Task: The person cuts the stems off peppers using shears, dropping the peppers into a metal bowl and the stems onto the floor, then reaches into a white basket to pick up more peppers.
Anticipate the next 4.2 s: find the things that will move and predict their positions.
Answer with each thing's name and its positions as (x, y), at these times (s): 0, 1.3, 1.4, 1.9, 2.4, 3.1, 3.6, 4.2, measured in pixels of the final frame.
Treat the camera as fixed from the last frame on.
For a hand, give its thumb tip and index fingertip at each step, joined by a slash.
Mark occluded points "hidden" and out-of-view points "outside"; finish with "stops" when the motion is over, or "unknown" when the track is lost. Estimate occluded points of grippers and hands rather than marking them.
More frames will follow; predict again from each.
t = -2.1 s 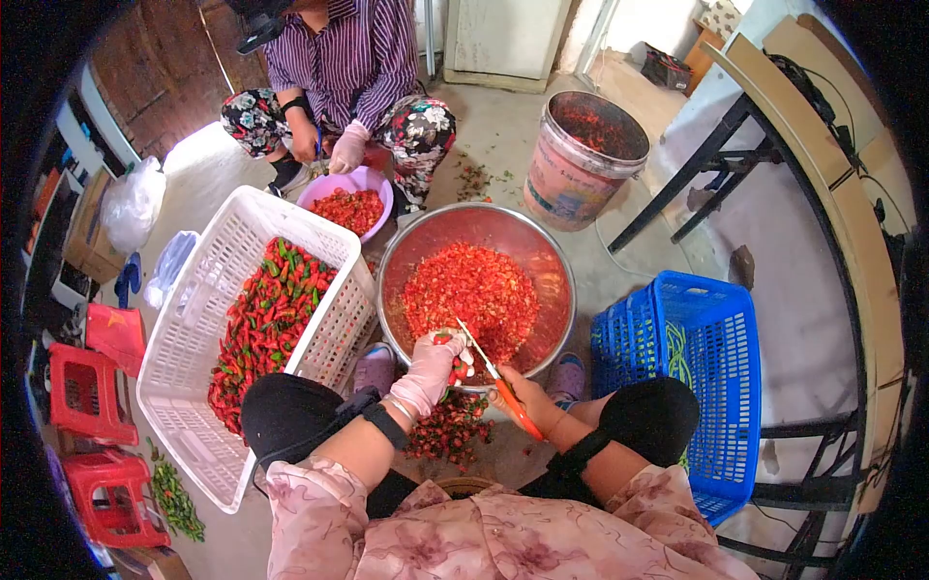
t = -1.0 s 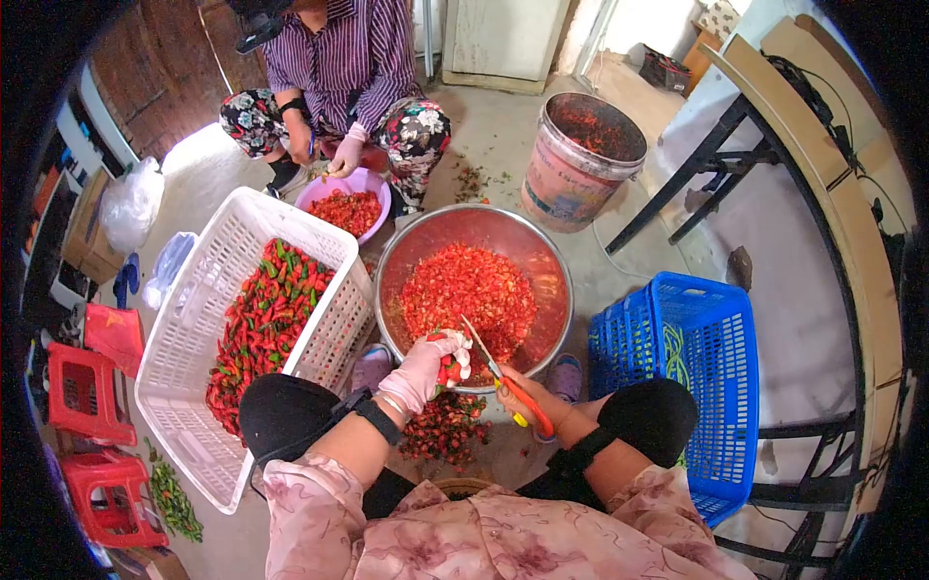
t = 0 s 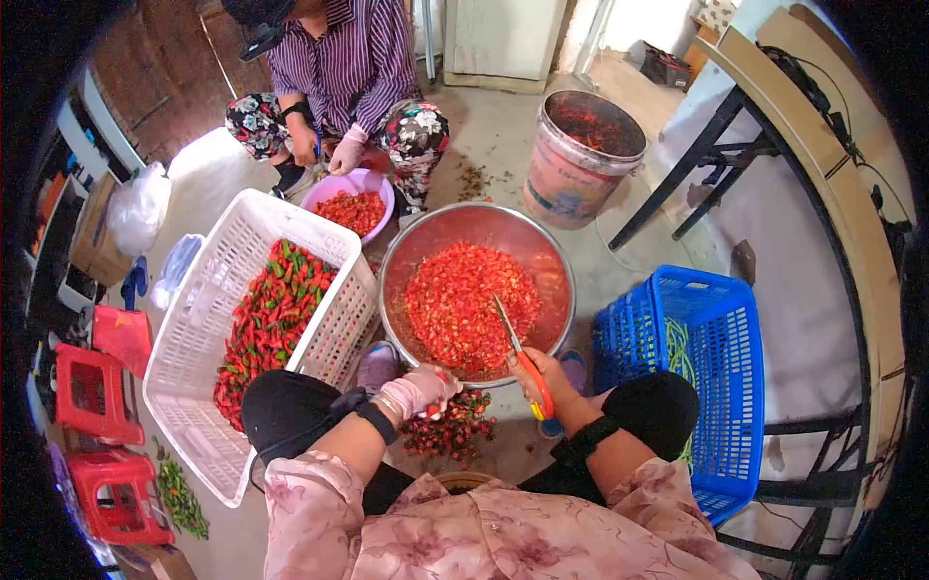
orange and yellow handled shears: (523, 358) (504, 371) (513, 365) (504, 379) (507, 369) (508, 367) (506, 371) (500, 374)
handful of red chili peppers: (434, 402) (428, 357) (420, 342) (427, 337) (439, 363) (446, 370) stops
left hand: (460, 386)/(452, 392) (457, 347)/(438, 346) (440, 324)/(435, 319) (426, 308)/(434, 312) (459, 334)/(464, 346) (460, 344)/(461, 353) stops
right hand: (509, 359)/(512, 363) (499, 395)/(503, 368) (503, 380)/(498, 369) (511, 385)/(495, 390) (496, 395)/(501, 355) (491, 387)/(502, 365) (490, 388)/(503, 364) (489, 396)/(500, 370)

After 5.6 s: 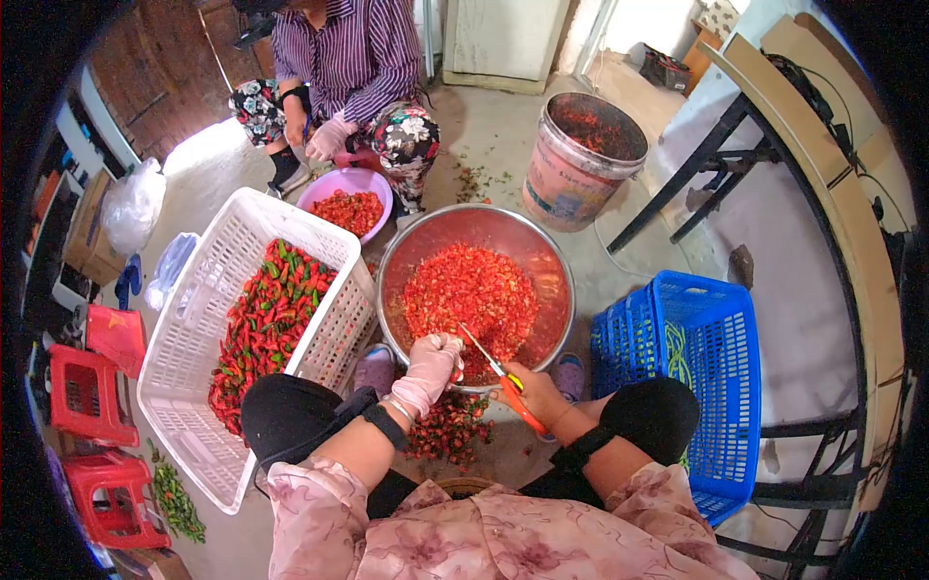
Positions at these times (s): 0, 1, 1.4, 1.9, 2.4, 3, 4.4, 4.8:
handful of red chili peppers: (449, 362) (445, 373) (439, 372) (448, 374) (447, 369) (441, 367) (430, 346) (438, 343)
left hand: (459, 341)/(463, 351) (458, 342)/(463, 353) (456, 340)/(461, 351) (456, 339)/(467, 350) (454, 339)/(458, 351) (453, 364)/(445, 371) (426, 326)/(443, 324) (439, 316)/(443, 329)
right hand: (492, 396)/(503, 371) (504, 394)/(496, 377) (499, 400)/(495, 374) (494, 403)/(505, 357) (493, 395)/(502, 364) (500, 383)/(507, 364) (487, 418)/(490, 379) (491, 404)/(495, 373)

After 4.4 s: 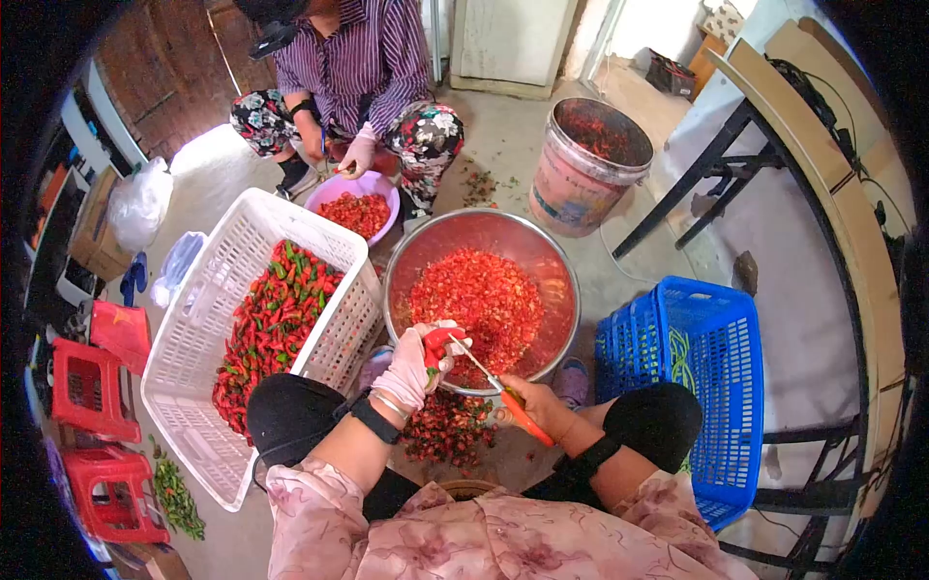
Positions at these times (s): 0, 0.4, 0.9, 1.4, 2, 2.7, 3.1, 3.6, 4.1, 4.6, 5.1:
orange and yellow handled shears: (501, 389) (509, 382) (509, 382) (510, 383) (515, 379) (516, 380) (515, 381) (515, 379) (512, 379) (515, 373) (514, 382)
handful of red chili peppers: (437, 347) (445, 344) (451, 372) (454, 375) (450, 369) (458, 367) stops
left hand: (434, 327)/(451, 325) (447, 317)/(451, 330) (464, 346)/(470, 348) (466, 348)/(470, 350) (465, 347)/(469, 344) (479, 355)/(476, 349) (473, 349)/(473, 346) (476, 343)/(479, 349) (470, 338)/(476, 341) (464, 336)/(473, 343) (472, 345)/(476, 351)
right hand: (493, 419)/(496, 381) (497, 406)/(502, 375) (495, 400)/(500, 367) (502, 397)/(508, 366) (511, 395)/(513, 369) (505, 396)/(514, 363) (505, 396)/(512, 362) (506, 395)/(514, 365) (512, 387)/(518, 360) (517, 383)/(520, 354) (501, 398)/(513, 365)

